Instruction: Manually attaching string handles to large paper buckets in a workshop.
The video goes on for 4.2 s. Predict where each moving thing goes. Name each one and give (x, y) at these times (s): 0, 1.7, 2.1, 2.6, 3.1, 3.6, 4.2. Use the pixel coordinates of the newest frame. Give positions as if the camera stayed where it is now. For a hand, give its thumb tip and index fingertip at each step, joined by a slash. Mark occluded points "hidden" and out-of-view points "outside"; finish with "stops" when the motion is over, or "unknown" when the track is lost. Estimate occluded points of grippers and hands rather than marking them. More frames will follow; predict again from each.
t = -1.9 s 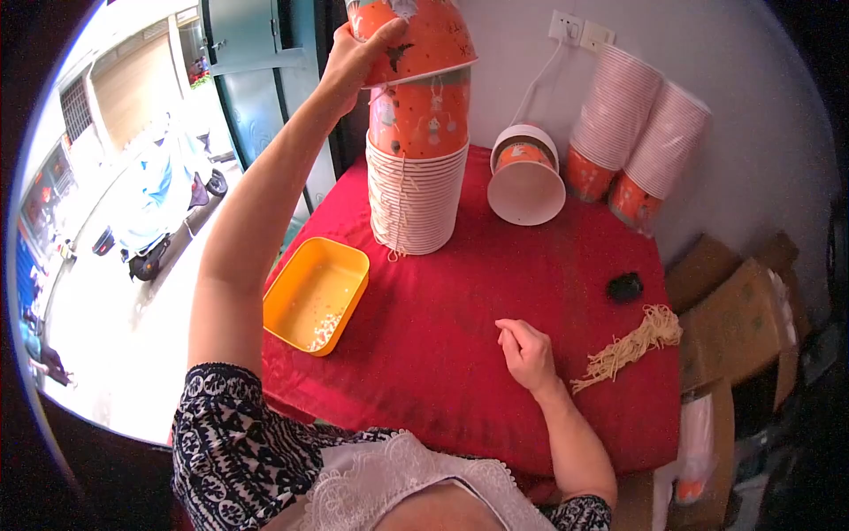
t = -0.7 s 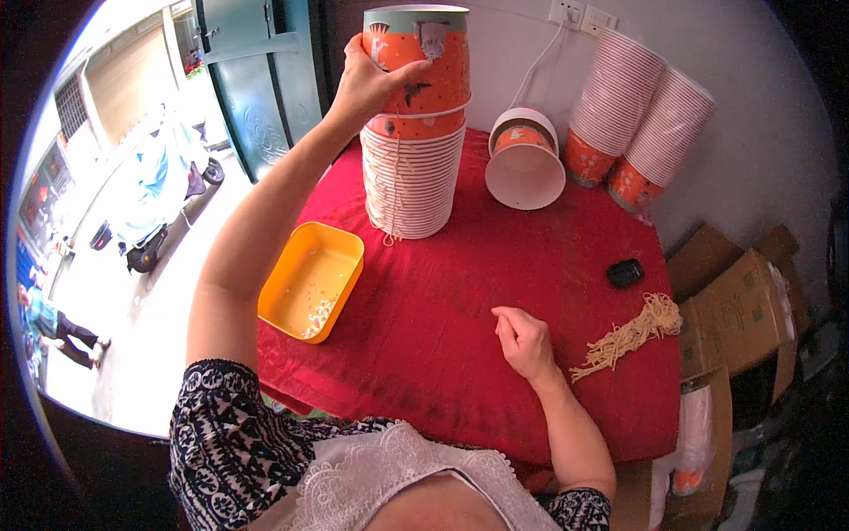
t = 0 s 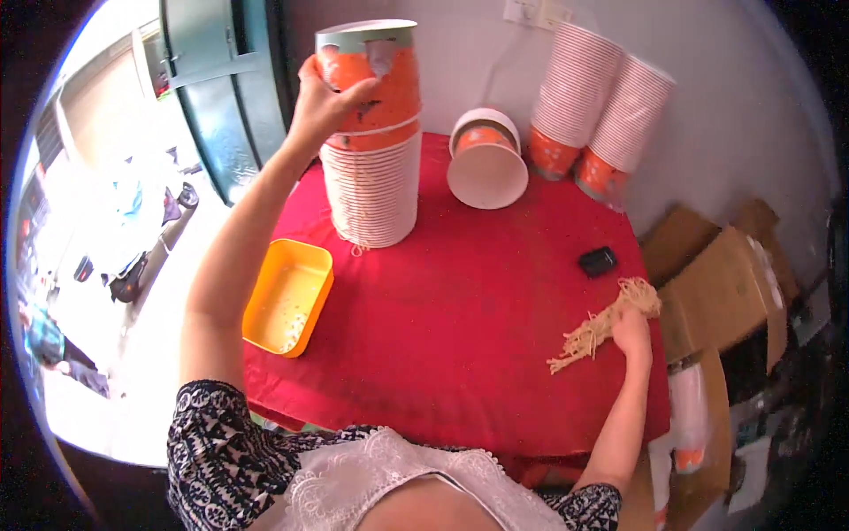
left hand: (373, 82)/(323, 58) (373, 97)/(319, 65) (372, 88)/(318, 62) (376, 84)/(319, 57) (376, 94)/(316, 65) (374, 97)/(315, 68) (329, 52)/(305, 13)
right hand: (613, 309)/(619, 310) (535, 312)/(534, 305) (535, 314)/(532, 308) unknown

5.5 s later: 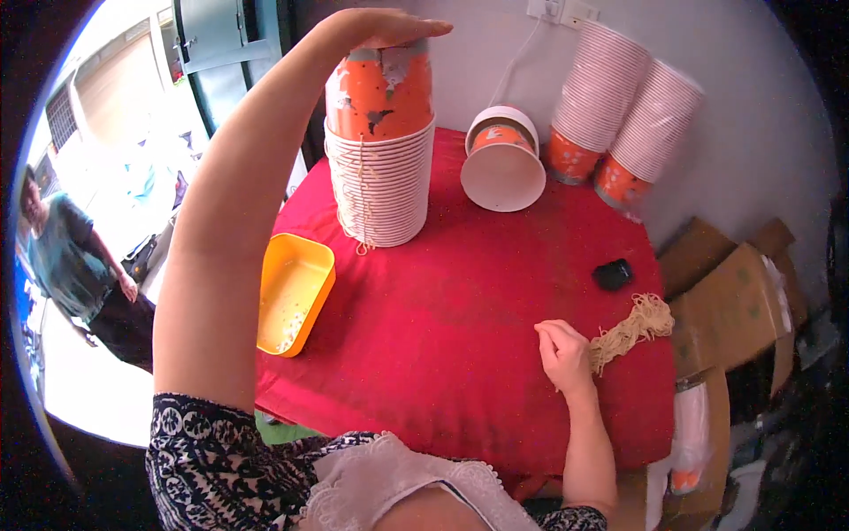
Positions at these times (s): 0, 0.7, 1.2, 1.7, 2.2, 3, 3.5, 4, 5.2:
orange printed paper bucket: (503, 169) (509, 169) (522, 179) (466, 233) (476, 239) stops
length of beige string: hidden hidden hidden hidden hidden hidden (591, 328) (568, 344) (502, 295)
left hand: (433, 30)/(419, 42) (491, 142)/(492, 136) (486, 159)/(481, 157) (426, 192)/(420, 198) (515, 246)/(521, 238) (569, 333)/(571, 321) (574, 330)/(570, 331) (520, 341)/(514, 357) (490, 298)/(486, 308)
right hand: (544, 331)/(542, 325) (532, 336)/(529, 331) (533, 339)/(531, 334) (613, 342)/(612, 343) (612, 345)/(612, 340) (600, 331)/(601, 329) (609, 321)/(610, 315) (614, 321)/(613, 318) (513, 297)/(513, 299)

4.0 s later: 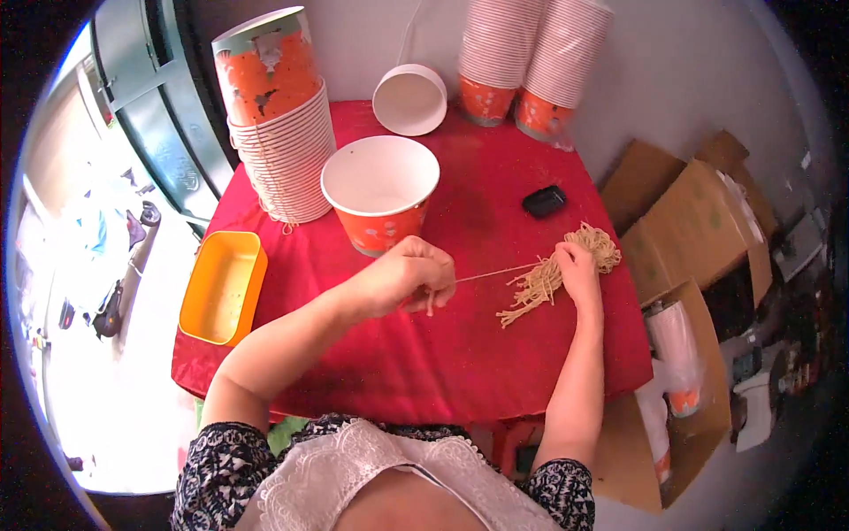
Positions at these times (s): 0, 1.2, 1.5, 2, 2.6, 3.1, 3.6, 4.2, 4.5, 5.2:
orange printed paper bucket: (381, 194) (381, 194) (381, 194) (381, 194) (382, 197) (385, 209) (388, 209) (387, 209) (383, 208) (382, 175)
length of beige string: (494, 273) (405, 235) (414, 223) (409, 218) (431, 215) stops
left hand: (441, 281)/(438, 298) (391, 240)/(392, 252) (387, 211)/(389, 238) (398, 197)/(389, 222) (380, 216)/(380, 206) (384, 216)/(383, 209) (388, 220)/(388, 215) (388, 221)/(387, 216) (386, 221)/(385, 217) (412, 235)/(411, 231)
right hand: (558, 250)/(558, 247) (416, 234)/(417, 237) (434, 219)/(434, 228) (426, 224)/(429, 227) (442, 222)/(452, 227) (440, 225)/(451, 228) (438, 225)/(448, 230) (435, 218)/(439, 221) (434, 215)/(436, 219) (440, 212)/(438, 230)

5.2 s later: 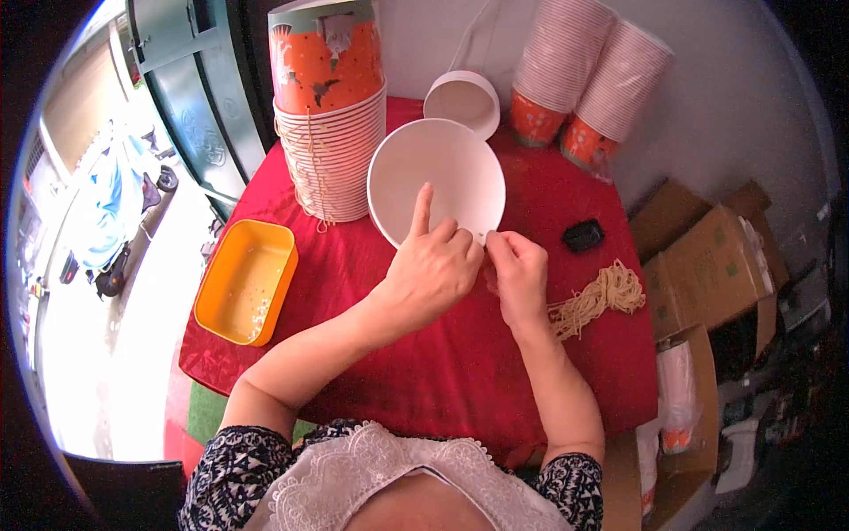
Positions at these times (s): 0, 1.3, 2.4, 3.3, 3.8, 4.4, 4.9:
orange printed paper bucket: (436, 190) (405, 228) (384, 250) (403, 274) stops
length of beige string: (483, 239) (529, 305) (447, 291) (450, 300) (441, 315) (514, 362) (506, 351)
left hand: (462, 258)/(460, 253) (454, 248)/(448, 248) (407, 305)/(411, 271) (396, 314)/(397, 293) (427, 313)/(419, 312) (383, 299)/(382, 294) (364, 304)/(369, 288)
right hand: (490, 236)/(485, 255) (467, 253)/(465, 264) (458, 285)/(446, 267) (467, 304)/(461, 275) (443, 321)/(438, 308) (430, 353)/(437, 363) (424, 337)/(433, 351)

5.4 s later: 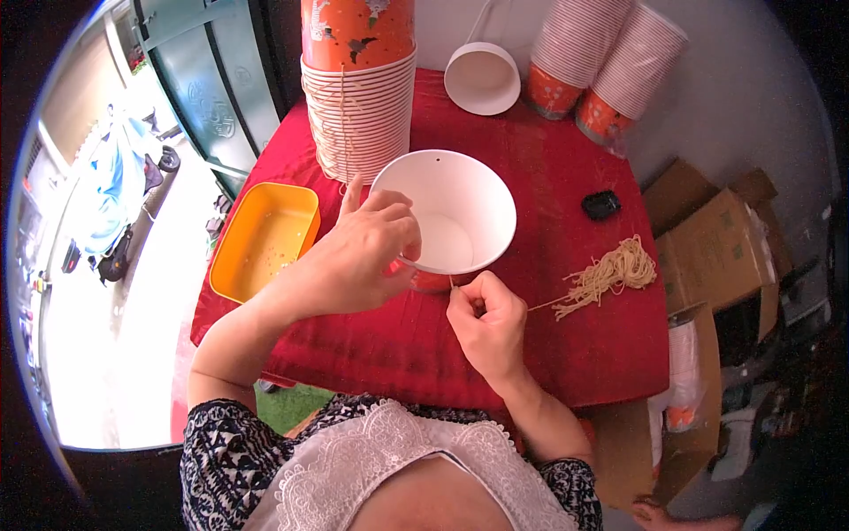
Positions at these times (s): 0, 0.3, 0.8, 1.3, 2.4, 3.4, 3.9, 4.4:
orange printed paper bucket: (443, 220) (442, 224) (438, 225) (410, 211) (431, 201) (440, 202) stops
length of beige string: (537, 307) (541, 307) (540, 307) (549, 287) (545, 284) (552, 289) (478, 274) (465, 357)
left hand: (402, 268)/(401, 257) (416, 277)/(414, 267) (447, 273)/(438, 272) (429, 246)/(422, 246) (466, 241)/(465, 252) (470, 258)/(468, 249) stops
right hand: (457, 290)/(464, 304) (461, 287)/(466, 297) (461, 281)/(463, 287) (457, 238)/(454, 268) (473, 239)/(474, 253) (478, 251)/(475, 250) (496, 291)/(485, 292) (497, 251)/(503, 254)

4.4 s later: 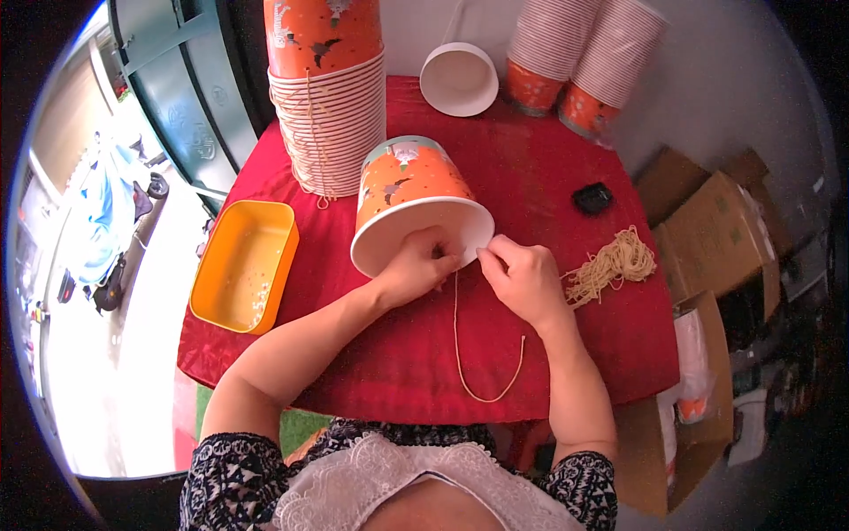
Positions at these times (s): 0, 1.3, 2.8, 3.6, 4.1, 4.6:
left hand: (458, 259)/(454, 258) (459, 263)/(450, 259) (449, 263)/(439, 251) (439, 253)/(431, 248) (446, 261)/(442, 266) (446, 263)/(445, 258)
right hand: (484, 255)/(491, 257) (468, 252)/(467, 245) (465, 260)/(464, 251) (472, 278)/(467, 270) (471, 279)/(463, 269) (466, 268)/(465, 265)

